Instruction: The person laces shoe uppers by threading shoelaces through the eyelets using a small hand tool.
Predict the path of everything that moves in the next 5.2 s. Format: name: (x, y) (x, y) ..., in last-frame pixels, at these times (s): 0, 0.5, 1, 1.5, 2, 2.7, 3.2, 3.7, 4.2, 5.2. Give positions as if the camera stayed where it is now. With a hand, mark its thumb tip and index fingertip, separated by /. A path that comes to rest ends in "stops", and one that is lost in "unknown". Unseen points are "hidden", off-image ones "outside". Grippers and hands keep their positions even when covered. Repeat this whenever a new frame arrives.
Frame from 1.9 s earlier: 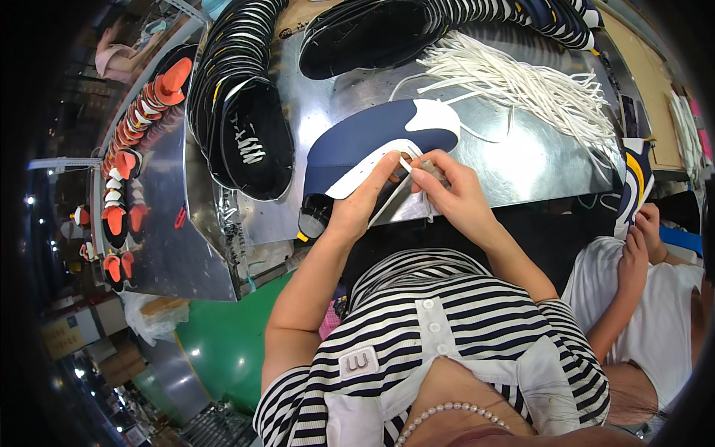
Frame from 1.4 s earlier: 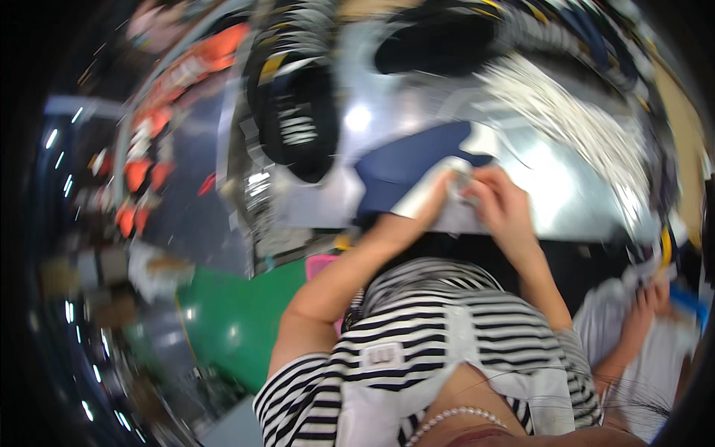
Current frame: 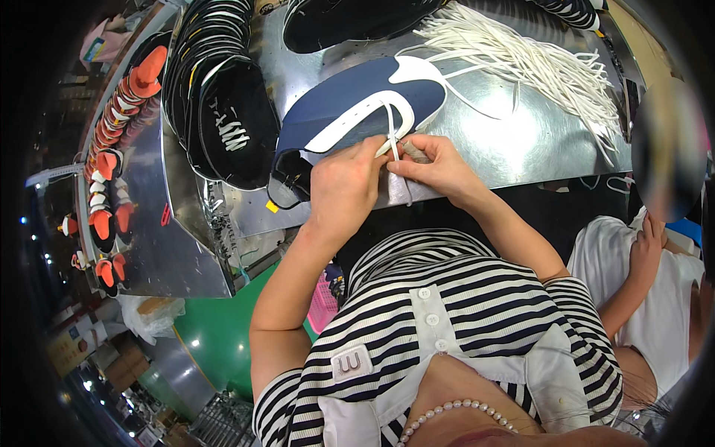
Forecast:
navy and white shoe upper: (355, 121) (301, 56) (367, 134) (368, 143) (375, 136) (377, 137) (355, 140) (373, 135) (379, 138) (413, 150)
white shoelace: (394, 151) (372, 153) (420, 148) (400, 111) (398, 105) (423, 91) (429, 164) (420, 173) (423, 171) (423, 153)
small lacing hook tool: (413, 151) (462, 237) (441, 134) (428, 88) (430, 147) hidden hidden hidden (474, 122) (513, 128)
left hand: (385, 159)/(385, 144) (303, 115)/(297, 94) (386, 164)/(380, 149) (412, 146)/(386, 148) (398, 126)/(379, 135) (391, 156)/(396, 138) (370, 177)/(384, 164) (406, 150)/(405, 164) (400, 145)/(398, 136) (367, 137)/(365, 126)
right hand: (391, 164)/(389, 163) (448, 247)/(451, 240) (418, 144)/(415, 136) (402, 95)/(398, 88) (430, 149)/(431, 148) (408, 150)/(410, 140) (510, 151)/(504, 145) (445, 134)/(454, 102) (448, 127)/(451, 120) (485, 128)/(482, 108)

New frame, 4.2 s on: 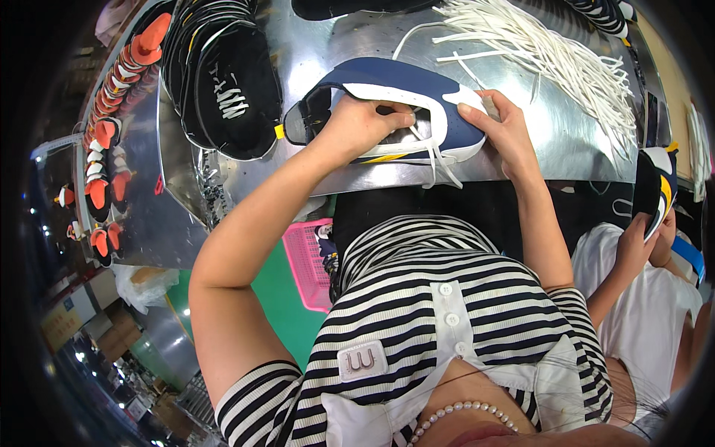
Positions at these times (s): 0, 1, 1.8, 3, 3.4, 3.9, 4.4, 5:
navy and white shoe upper: (385, 112) (422, 126) (403, 129) (403, 133) (397, 131) (396, 129) (403, 127) (408, 126)
white shoelace: (430, 151) (434, 130) (430, 148) (433, 153) (433, 147) (451, 135) (430, 132) (425, 128)
small lacing hook tool: (488, 106) (530, 117) (441, 122) (443, 93) (436, 87) (442, 85) (451, 74) (434, 152)
left hand: (407, 121)/(406, 112) (373, 107)/(372, 95) (419, 124)/(411, 121) (419, 134)/(410, 112) (418, 126)/(411, 110) (375, 131)/(400, 131) (399, 152)/(397, 144) (408, 150)/(393, 137)
right hand: (461, 107)/(463, 102) (500, 113)/(499, 93) (426, 134)/(434, 103) (442, 100)/(442, 91) (435, 92)/(440, 88) (436, 91)/(443, 81) (446, 90)/(451, 77) (435, 158)/(440, 155)

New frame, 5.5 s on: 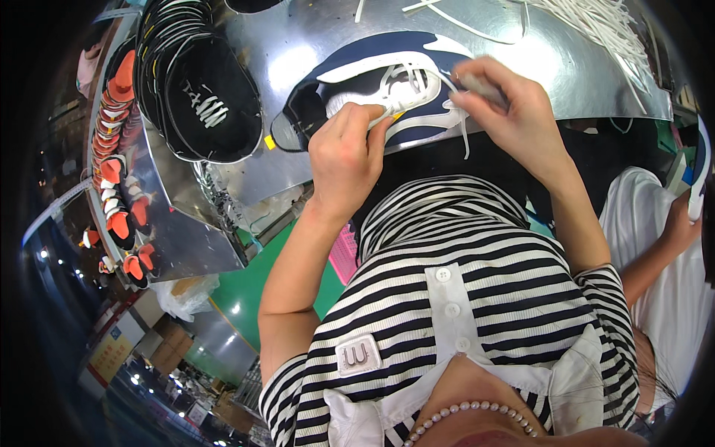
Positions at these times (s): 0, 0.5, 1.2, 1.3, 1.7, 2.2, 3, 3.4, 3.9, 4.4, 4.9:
navy and white shoe upper: (374, 92) (380, 102) (375, 113) (374, 113) (376, 109) (387, 101) (391, 98) (388, 95) (378, 84) (382, 62) (380, 82)
white shoelace: (413, 84) (418, 111) (409, 108) (410, 111) (405, 116) (418, 103) (416, 100) (415, 90) (409, 75) (417, 68) (422, 74)
small lacing hook tool: (480, 87) (430, 67) (419, 61) (418, 71) (403, 92) (466, 88) (466, 82) (465, 80) (460, 86) (454, 93) (454, 48)
left hand: (387, 121)/(378, 115) (397, 136)/(389, 133) (390, 101)/(357, 80) (387, 101)/(355, 80) (382, 104)/(354, 76) (385, 96)/(356, 64) (384, 80)/(354, 56) (373, 86)/(347, 62) (399, 99)/(389, 86) (402, 103)/(397, 90) (398, 97)/(390, 84)
right hand: (459, 94)/(454, 78) (407, 84)/(393, 67) (399, 73)/(396, 60) (413, 78)/(415, 66) (413, 99)/(424, 89) (450, 98)/(448, 81) (438, 118)/(425, 110) (454, 89)/(457, 67) (484, 131)/(481, 123) (429, 113)/(433, 114) (420, 49)/(414, 44)

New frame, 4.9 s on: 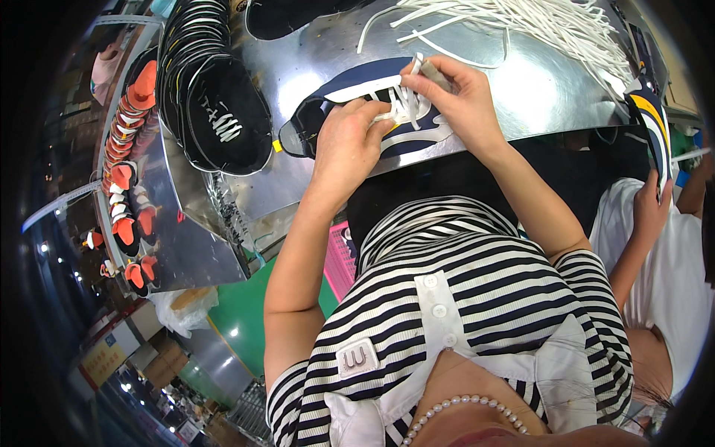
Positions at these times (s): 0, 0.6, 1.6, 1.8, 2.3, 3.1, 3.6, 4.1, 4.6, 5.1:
navy and white shoe upper: (374, 110) (370, 111) (378, 115) (379, 115) (364, 127) (375, 128) (367, 130) stops
white shoelace: (409, 101) (412, 94) (400, 98) (399, 112) (400, 143) (400, 128) (398, 128) (399, 129) (388, 149) (394, 136)
small lacing hook tool: (436, 76) (448, 94) (415, 122) (428, 137) (396, 116) (429, 82) (401, 88) (416, 111) (371, 102) (402, 95)
left hand: (390, 123)/(383, 111) (404, 126)/(383, 118) (407, 136)/(395, 131) (390, 142)/(383, 138) (387, 150)/(386, 145) (384, 125)/(343, 93) (387, 113)/(358, 99) (383, 119)/(356, 99) (371, 124)/(363, 107) (367, 122)/(338, 95)
right hand: (406, 79)/(402, 74) (437, 111)/(443, 98) (414, 124)/(422, 127) (453, 135)/(456, 132) (406, 129)/(399, 113) (401, 100)/(397, 98) (383, 103)/(382, 97) (413, 113)/(416, 108) (385, 127)/(382, 110) (395, 101)/(397, 88)

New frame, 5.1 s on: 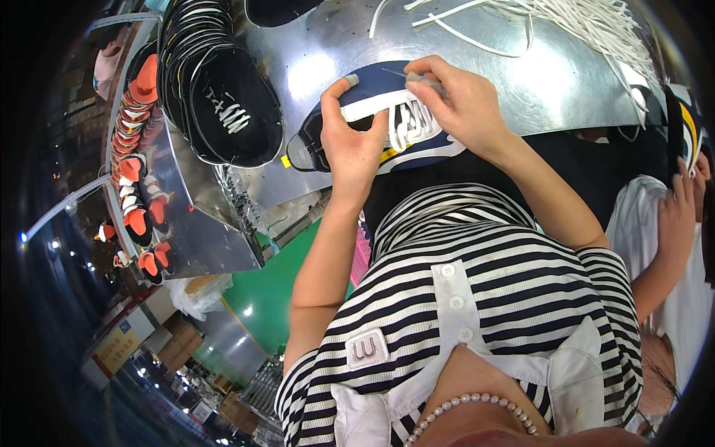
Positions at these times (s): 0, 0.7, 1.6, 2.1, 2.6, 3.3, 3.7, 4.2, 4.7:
navy and white shoe upper: (382, 117) (383, 121) (391, 108) (392, 107) (393, 102) (398, 115) (397, 121) (399, 123) (402, 133)
white shoelace: (411, 123) (406, 120) (416, 102) (406, 93) (411, 88) (427, 104) (429, 113) (425, 115) (430, 106)
small lacing hook tool: (420, 80) hidden (478, 125) (436, 94) (445, 133) (448, 62) (426, 50) (424, 56) (425, 45)
left hand: (383, 108)/(351, 81) (393, 114)/(374, 84) (384, 133)/(373, 115) (399, 127)/(386, 113) (402, 121)/(377, 109) (408, 138)/(401, 120) (403, 143)/(403, 139) (386, 147)/(403, 140) (368, 172)/(368, 155)
right hand: (412, 87)/(415, 74) (417, 116)/(399, 108) (451, 130)/(445, 123) (404, 104)/(407, 105) (434, 134)/(438, 129) (451, 66)/(445, 59) (425, 63)/(426, 53) (422, 65)/(425, 56) (435, 53)/(424, 47)

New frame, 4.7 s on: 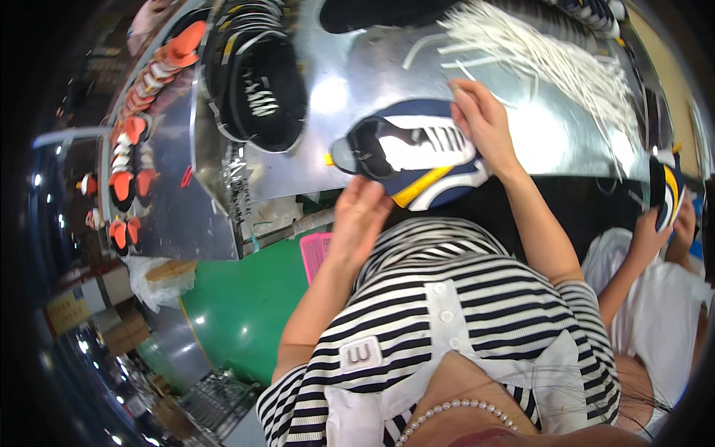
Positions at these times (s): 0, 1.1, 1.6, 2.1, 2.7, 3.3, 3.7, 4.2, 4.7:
navy and white shoe upper: (416, 154) (249, 81) (264, 74) stops
white shoelace: (442, 139) hidden (261, 93) stops
small lacing hook tool: (451, 86) (456, 59) (473, 22) (469, 58) (461, 111) (447, 133) (454, 134) (439, 127) (490, 83)
navy and white shoe upper: (380, 13) (380, 13) (377, 70) (397, 111) (388, 118) (387, 120) (384, 126) (372, 127) (400, 108)
white shoelace: hidden hidden (453, 16) (607, 211) (444, 129) (432, 143) (423, 149) (424, 154) (432, 140)
left hand: (375, 185)/(375, 172) (316, 39)/(290, 23) (395, 123)/(403, 90) (389, 105)/(375, 89) (409, 93)/(422, 113) (415, 113)/(422, 121) (414, 123)/(422, 122) (397, 129)/(408, 126) (407, 143)/(405, 121)
right hand: (458, 94)/(449, 88) (459, 67)/(451, 51) (464, 23)/(460, 20) (676, 167)/(670, 118) (442, 111)/(437, 117) (436, 131)/(435, 130) (448, 133)/(447, 130) (459, 129)/(457, 120) (470, 83)/(471, 77)

